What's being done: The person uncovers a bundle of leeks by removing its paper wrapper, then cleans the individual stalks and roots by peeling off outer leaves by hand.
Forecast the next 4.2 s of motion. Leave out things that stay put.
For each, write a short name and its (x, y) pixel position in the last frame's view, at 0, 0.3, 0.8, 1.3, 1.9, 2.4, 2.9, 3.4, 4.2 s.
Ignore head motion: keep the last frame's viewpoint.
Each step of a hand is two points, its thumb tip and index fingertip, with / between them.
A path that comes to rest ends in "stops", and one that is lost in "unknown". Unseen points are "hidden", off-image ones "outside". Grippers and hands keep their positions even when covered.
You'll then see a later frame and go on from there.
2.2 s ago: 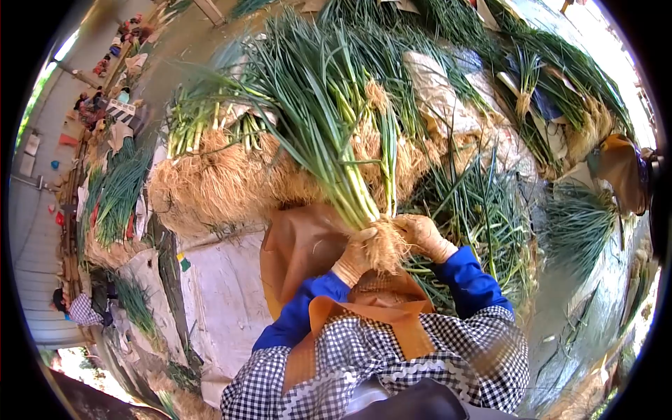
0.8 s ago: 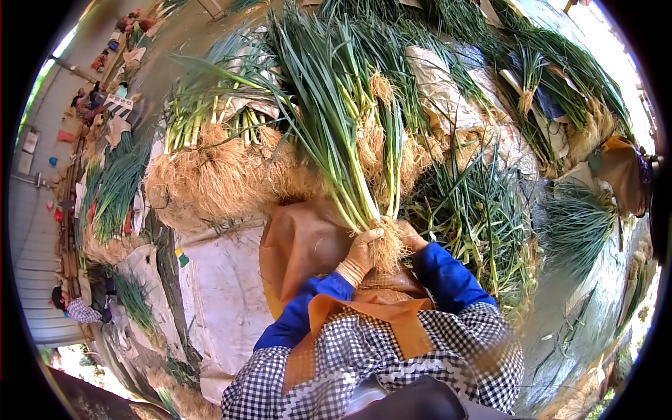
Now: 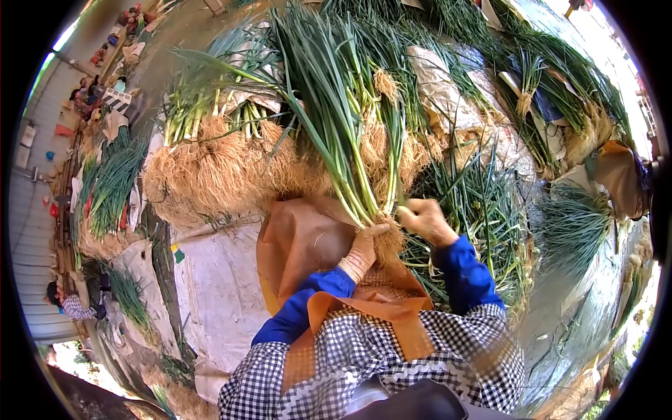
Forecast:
bunch of leeks: (343, 155) (344, 156) (344, 156) (347, 151) (298, 137) (313, 145) (349, 161) stops
left hand: (386, 227)/(388, 220) (386, 229)/(389, 218) (385, 225)/(385, 216) (385, 223)/(390, 211) (354, 215)/(367, 186) (368, 227)/(377, 203) (391, 236)/(398, 222) (387, 237)/(394, 222) (380, 236)/(388, 223)
right hand: (407, 205)/(409, 214) (438, 205)/(442, 195) (406, 204)/(402, 210) (387, 197)/(390, 191) (406, 150)/(407, 150) (423, 166)/(417, 161) (410, 166)/(398, 169) (411, 244)/(418, 244) (389, 230)/(385, 226)

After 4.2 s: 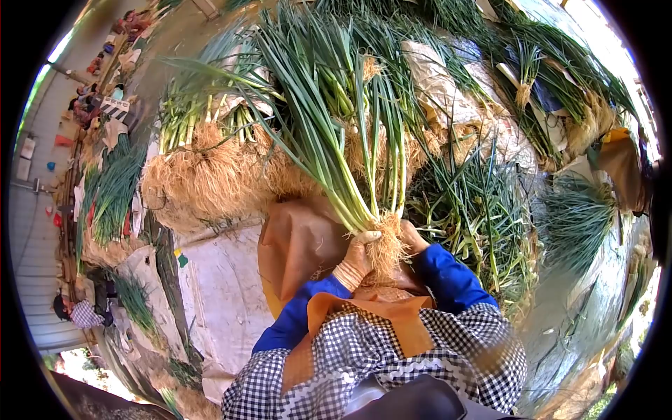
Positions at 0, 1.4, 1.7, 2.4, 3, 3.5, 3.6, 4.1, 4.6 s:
bunch of leeks: (340, 160) (347, 163) (345, 162) (346, 163) (355, 158) (353, 162) (350, 161) (272, 139) (101, 281)
left hand: (377, 236)/(385, 222) (391, 238)/(392, 225) (390, 237)/(393, 223) (386, 240)/(396, 227) (388, 234)/(397, 224) (373, 234)/(392, 215) (377, 234)/(396, 218) (221, 245)/(248, 201) outside/(94, 412)
right hand: (388, 229)/(385, 224) (402, 215)/(411, 222) (413, 211)/(414, 211) (400, 212)/(400, 206) (404, 222)/(408, 213) (409, 212)/(407, 199) (416, 208)/(399, 203) (379, 195)/(378, 176) (320, 147)/(316, 138)

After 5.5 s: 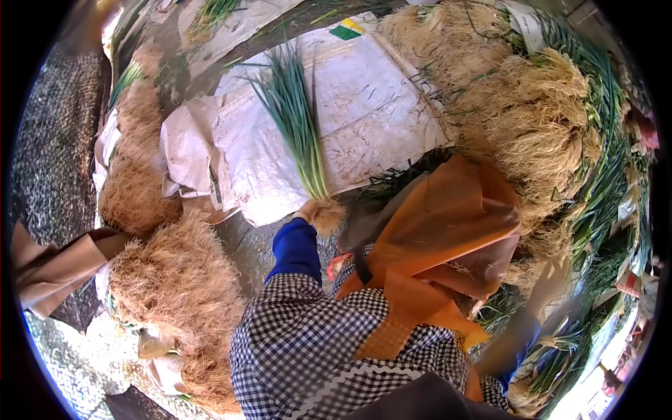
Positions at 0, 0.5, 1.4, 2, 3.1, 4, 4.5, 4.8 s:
bunch of leeks: (299, 136) (315, 129) stops
handful of leek leaf scraps: (397, 181) (397, 181) (450, 158) (453, 166) (580, 367) hidden hidden hidden
left hand: (327, 200)/(329, 198) (378, 183)/(383, 167) (415, 161)/(416, 156) (426, 194)/(427, 184) (595, 383)/(597, 381) (524, 273)/(527, 270) (534, 279)/(534, 278) (546, 292)/(553, 291)
right hand: (552, 261)/(556, 258) (541, 268)/(544, 264) (520, 282)/(526, 278) (512, 305)/(518, 298) (498, 360)/(499, 360) (565, 252)/(563, 254) (549, 288)/(545, 289) (550, 269)/(547, 273)

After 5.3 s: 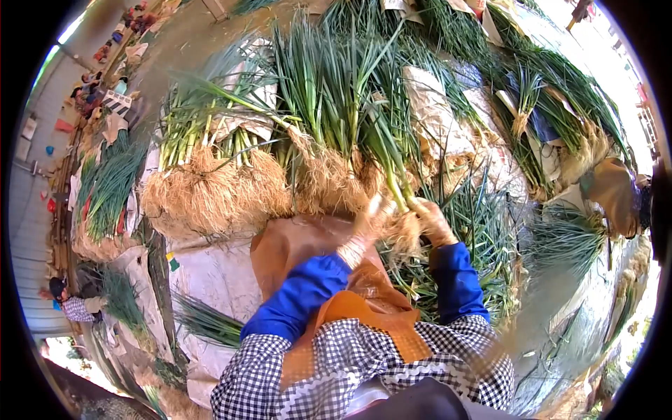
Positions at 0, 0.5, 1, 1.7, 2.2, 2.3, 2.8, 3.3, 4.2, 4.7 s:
bunch of leeks: (391, 163) (371, 169) (374, 170) (375, 174) (372, 187) (374, 184) (375, 182) (376, 183) (377, 179) (387, 188)
left hand: (380, 199)/(382, 192) (376, 228)/(376, 225) (378, 239)/(372, 235) (375, 243)/(382, 240) (363, 234)/(373, 241) (366, 240)/(376, 247) (368, 236)/(376, 242) (368, 238)/(370, 246) (377, 240)/(376, 236) (393, 265)/(389, 256)
right hand: (411, 201)/(407, 204) (456, 246)/(463, 252) (367, 222)/(380, 226) (373, 217)/(375, 209) (417, 241)/(414, 248) (389, 220)/(379, 228) (391, 228)/(385, 238) (384, 233)/(376, 233) (415, 268)/(415, 264) (385, 213)/(396, 222)

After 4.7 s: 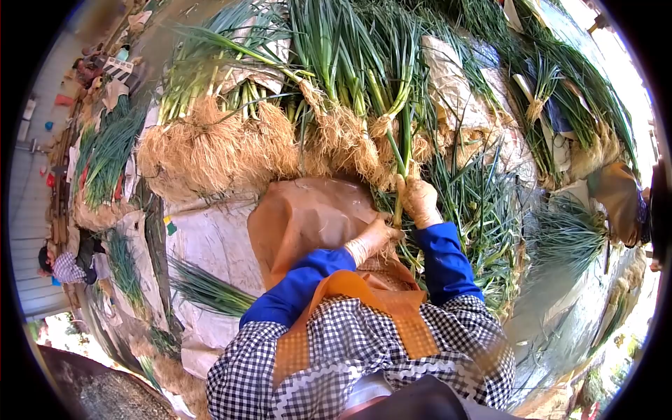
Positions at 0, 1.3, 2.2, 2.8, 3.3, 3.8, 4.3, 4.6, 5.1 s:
bunch of leeks: (402, 152) (400, 152) (211, 78) (352, 122) (357, 130) (354, 130) (358, 127) (348, 120) (322, 117)
left hand: (402, 234)/(398, 223) (396, 213)/(395, 209) (217, 195)/(245, 158) (391, 200)/(387, 187) (379, 199)/(372, 188) (376, 202)/(370, 193) (375, 197)/(373, 191) (363, 194)/(365, 191) (344, 188)/(354, 174)
right hand: (398, 178)/(408, 188) (417, 249)/(419, 261) (415, 138)/(422, 141) (386, 171)/(387, 172) (420, 193)/(428, 190) (387, 183)/(382, 177) (437, 243)/(444, 235) (365, 214)/(375, 216) (400, 152)/(412, 154)

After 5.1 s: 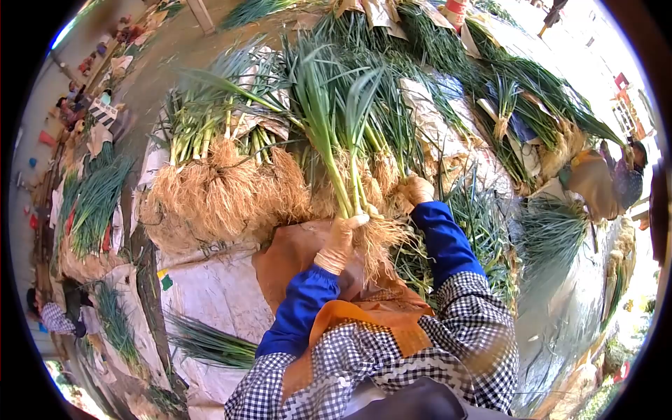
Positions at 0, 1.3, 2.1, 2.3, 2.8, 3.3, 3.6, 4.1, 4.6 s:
bunch of leeks: (338, 157) (356, 168) (356, 177) (354, 175) (357, 173) (350, 177) (354, 181) stops
left hand: (364, 219)/(370, 206) (390, 232)/(392, 230) (388, 236)/(387, 233) (383, 237)/(384, 232) (376, 235)/(387, 232) (387, 246)/(383, 238) (376, 239)/(374, 231) (381, 240)/(382, 233) (383, 243)/(383, 235)
right hand: (398, 186)/(407, 186) (394, 207)/(385, 207) (386, 204)/(386, 195) (385, 212)/(381, 204) (406, 204)/(393, 214) (368, 200)/(380, 197) (387, 229)/(389, 230) (386, 200)/(385, 208) (384, 209)/(384, 200)

